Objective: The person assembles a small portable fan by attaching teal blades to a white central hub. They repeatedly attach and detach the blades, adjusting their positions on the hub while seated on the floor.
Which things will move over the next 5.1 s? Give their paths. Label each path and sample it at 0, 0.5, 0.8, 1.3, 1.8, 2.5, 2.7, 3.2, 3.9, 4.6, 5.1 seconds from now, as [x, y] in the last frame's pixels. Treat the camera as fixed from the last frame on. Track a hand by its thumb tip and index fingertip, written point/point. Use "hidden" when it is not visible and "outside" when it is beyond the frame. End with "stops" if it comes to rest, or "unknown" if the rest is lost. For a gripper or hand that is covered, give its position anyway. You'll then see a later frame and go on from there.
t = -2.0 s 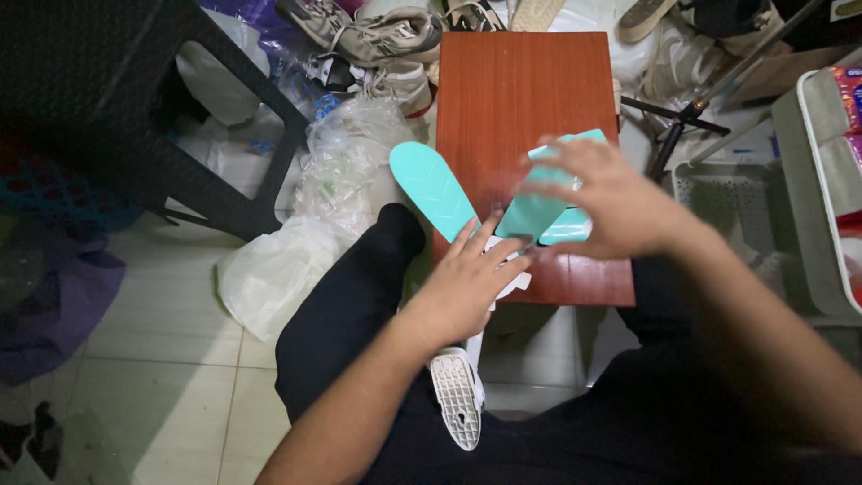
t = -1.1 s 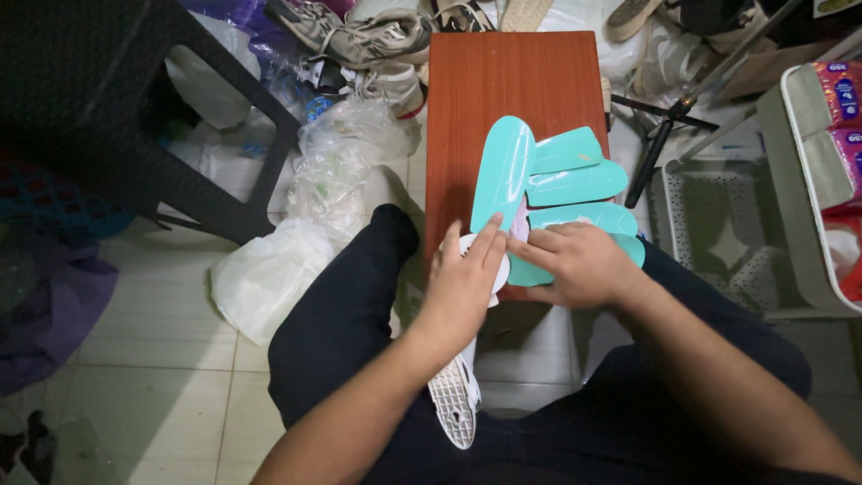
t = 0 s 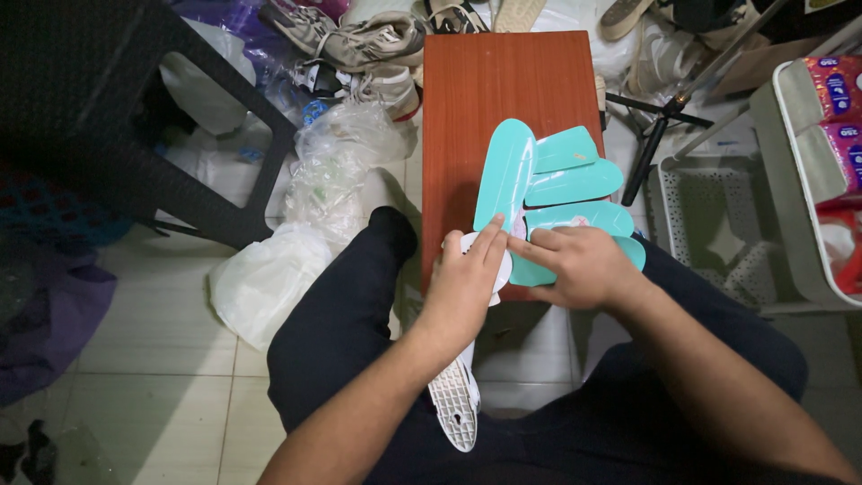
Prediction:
plain teal fan blade: [539, 271] [539, 271] [539, 273] [540, 275] [542, 275] [585, 243] [678, 233] [614, 244] stops
plain teal fan blade: [505, 174] [509, 174] [511, 173] [511, 175] [512, 175] [500, 173] [502, 171] [512, 174] [533, 255] [528, 276] [527, 276]
left hand: [483, 276]/[501, 231] [480, 278]/[501, 232] [478, 289]/[500, 232] [477, 282]/[500, 233] [482, 279]/[502, 232] [470, 277]/[495, 231] [468, 295]/[497, 234] [503, 286]/[504, 236] [495, 303]/[504, 242] [484, 279]/[503, 238] [488, 277]/[506, 237]
right hand: [517, 295]/[503, 237] [530, 293]/[505, 238] [529, 292]/[506, 238] [528, 294]/[506, 240] [526, 294]/[508, 241] [557, 265]/[549, 212] [579, 227]/[556, 200] [541, 246]/[530, 230] [545, 284]/[525, 235] [518, 296]/[511, 249] [516, 296]/[509, 245]

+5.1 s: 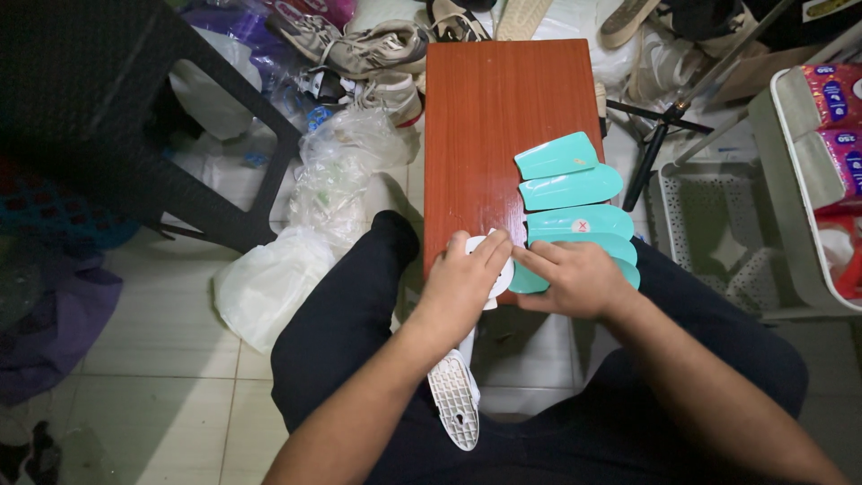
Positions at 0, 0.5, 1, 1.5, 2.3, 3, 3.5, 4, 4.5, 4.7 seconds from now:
white clip-on fan body with hub: [467, 344] [468, 346] [470, 346] [473, 346] [464, 348] [468, 340] [473, 335] [495, 274] [495, 170] [493, 172]
plain teal fan blade: [531, 279] [533, 279] [533, 279] [538, 278] [560, 142] [535, 148] [561, 144] stops
left hand: [491, 279]/[509, 239] [491, 278]/[507, 243] [491, 278]/[505, 242] [489, 281]/[507, 241] [479, 284]/[498, 246] [477, 287]/[495, 242] [493, 297]/[495, 220] [486, 260]/[430, 168] [453, 257]/[450, 226] [444, 248]/[450, 218]
right hand: [518, 298]/[512, 248] [522, 298]/[512, 249] [522, 298]/[514, 248] [528, 295]/[520, 249] [545, 132]/[543, 124] [539, 153]/[526, 135] [503, 327]/[486, 282] [488, 279]/[479, 260] [488, 180]/[482, 180] [488, 179]/[482, 180]

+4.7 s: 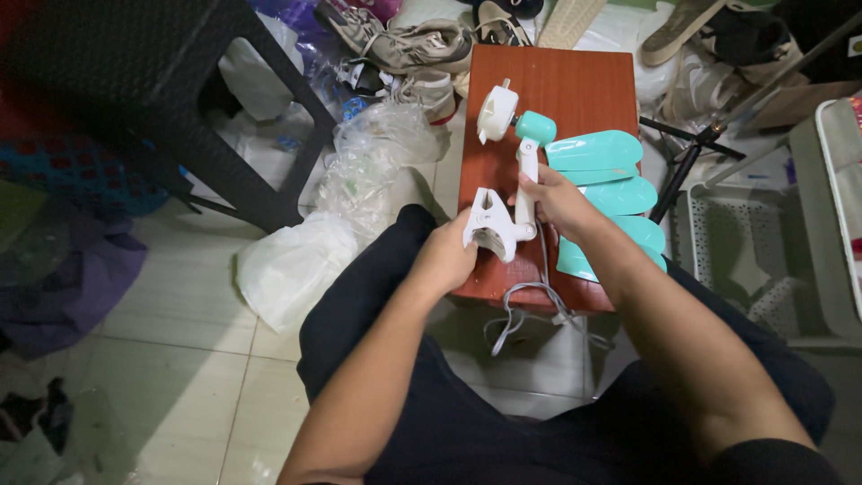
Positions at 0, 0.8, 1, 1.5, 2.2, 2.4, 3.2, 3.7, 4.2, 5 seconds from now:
white clip-on fan body with hub: [528, 168] [526, 178] [527, 178] [527, 178] [527, 178] [526, 181] [531, 193] [528, 267] [496, 317] [502, 324]
left hand: [474, 239]/[483, 210] [479, 240]/[470, 191] [458, 201]/[451, 179] [466, 209]/[461, 200] [473, 204]/[452, 193] [478, 205]/[457, 205] [502, 239]/[474, 199] [542, 343]/[490, 265] [516, 279]/[512, 210] [529, 291]/[508, 234]
right hand: [522, 176]/[514, 177] [581, 186]/[580, 166] [663, 192]/[661, 178] [667, 222]/[670, 211] [667, 233]/[668, 220] [670, 233]/[671, 221] [582, 213]/[593, 169] [514, 279]/[541, 222] [493, 330]/[506, 280] [546, 317]/[542, 290]

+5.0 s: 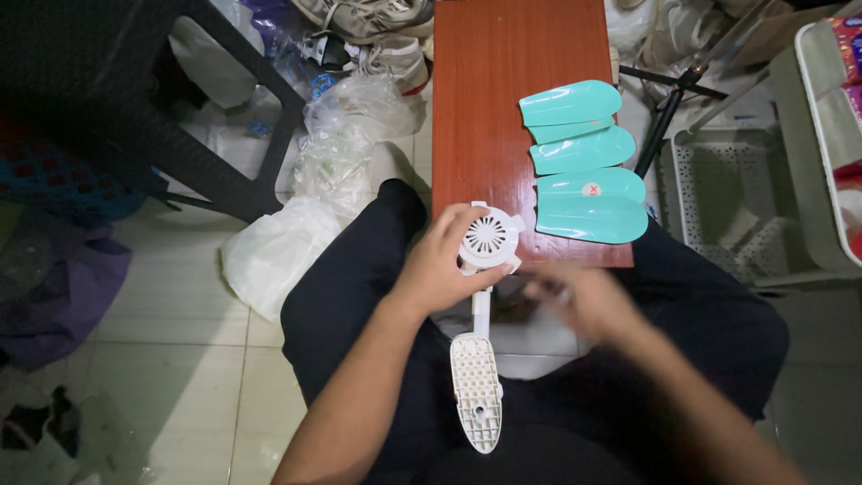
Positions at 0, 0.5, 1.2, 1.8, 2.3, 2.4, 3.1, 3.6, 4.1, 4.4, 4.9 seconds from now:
plain teal fan blade: [591, 218] [577, 217] [598, 198] [626, 201] [587, 237] [588, 236] [581, 233] [576, 241] [574, 248] [568, 264] [557, 316]
left hand: [509, 272]/[484, 214] [508, 270]/[502, 219] [503, 268]/[514, 231] [503, 266]/[513, 231] [507, 267]/[516, 230] [504, 268]/[514, 232] [502, 273]/[516, 237] [508, 276]/[523, 238] [506, 278]/[522, 244] [514, 279]/[515, 240] [502, 273]/[511, 246]
right hand: [533, 294]/[527, 267] [584, 234]/[594, 198] [614, 192]/[619, 213] [622, 200]/[595, 171] [578, 227]/[577, 223] [582, 231]/[588, 220] [573, 236]/[576, 218] [565, 241]/[569, 227] [561, 240]/[569, 230] [557, 254]/[572, 252] [588, 209]/[599, 191]

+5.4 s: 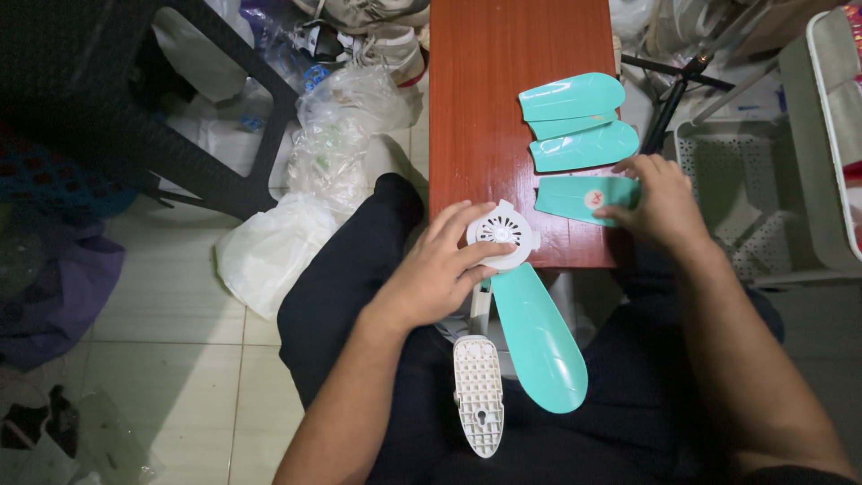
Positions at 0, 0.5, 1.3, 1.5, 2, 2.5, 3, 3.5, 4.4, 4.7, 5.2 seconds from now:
white clip-on fan body with hub: [480, 317] [479, 317] [479, 318] [479, 318] [478, 319] [478, 320] [480, 317] [481, 317] [483, 344] [480, 325] [480, 310]
plain teal fan blade: [539, 338] [533, 340] [525, 342] [522, 343] [520, 347] [520, 348] [528, 345] [527, 345] [444, 341] [430, 343] [373, 293]
teal fan blade with round sticker: [590, 198] [605, 194] [633, 216] [620, 224] [599, 236] [592, 252] [590, 254] [584, 257] [577, 320] [567, 322] [530, 343]
plain teal fan blade: [583, 147] [583, 147] [583, 147] [583, 147] [583, 147] [583, 147] [583, 147] [583, 147] [583, 147] [578, 146] [570, 185]
left hand: [491, 272]/[509, 250] [504, 278]/[504, 249] [504, 272]/[506, 249] [504, 271]/[508, 248] [503, 275]/[510, 251] [505, 276]/[510, 251] [506, 278]/[510, 250] [504, 280]/[510, 252] [494, 275]/[508, 246] [501, 311]/[508, 244] [462, 283]/[501, 243]
right hand: [598, 217]/[619, 171] [614, 196]/[624, 192] [624, 203]/[592, 213] [614, 208]/[587, 226] [594, 225]/[604, 229] [583, 243]/[595, 239] [581, 242]/[597, 239] [574, 242]/[587, 239] [588, 207]/[587, 202] [563, 200]/[569, 160] [572, 211]/[579, 191]

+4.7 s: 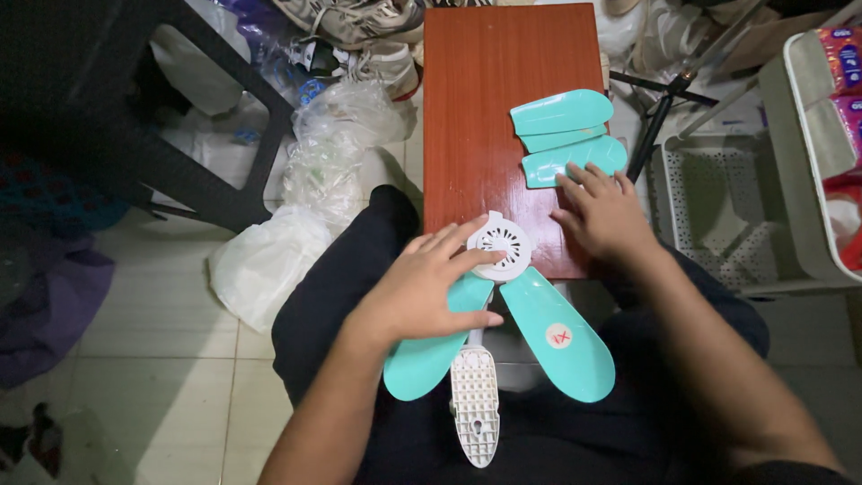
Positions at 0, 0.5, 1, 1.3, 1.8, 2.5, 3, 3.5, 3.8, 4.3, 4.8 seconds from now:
white clip-on fan body with hub: [475, 337] [475, 322] [477, 325] [477, 326] [478, 327] [479, 328] [478, 332] [479, 332] [479, 333] [502, 259] [479, 345]
plain teal fan blade: [426, 356] [369, 306] [379, 310] [380, 309] [380, 310] [381, 308] [380, 306] [382, 305] [381, 304] [390, 245] [404, 221]
teal fan blade with round sticker: [558, 334] [521, 354] [522, 355] [522, 356] [523, 353] [523, 353] [522, 354] [522, 356] [520, 356] [459, 366] [427, 375]
plain teal fan blade: [568, 162] [560, 199] [588, 205] [594, 226] [573, 248] [567, 260] [565, 265] [566, 267] [564, 268] [572, 320] [560, 338]
left hand: [496, 323]/[502, 257] [457, 295]/[495, 256] [473, 284]/[502, 244] [475, 287]/[514, 248] [468, 288]/[512, 246] [472, 288]/[516, 248] [481, 283]/[516, 249] [487, 283]/[516, 251] [484, 286]/[516, 254] [494, 303]/[513, 259] [494, 305]/[512, 265]
right hand: [555, 213]/[560, 174] [564, 224]/[571, 205] [575, 215]/[575, 189] [572, 240]/[570, 197] [579, 238]/[557, 213] [565, 251]/[558, 234] [557, 252]/[558, 241] [552, 251]/[552, 240] [550, 252]/[550, 242] [547, 283]/[547, 259] [565, 189]/[556, 166]

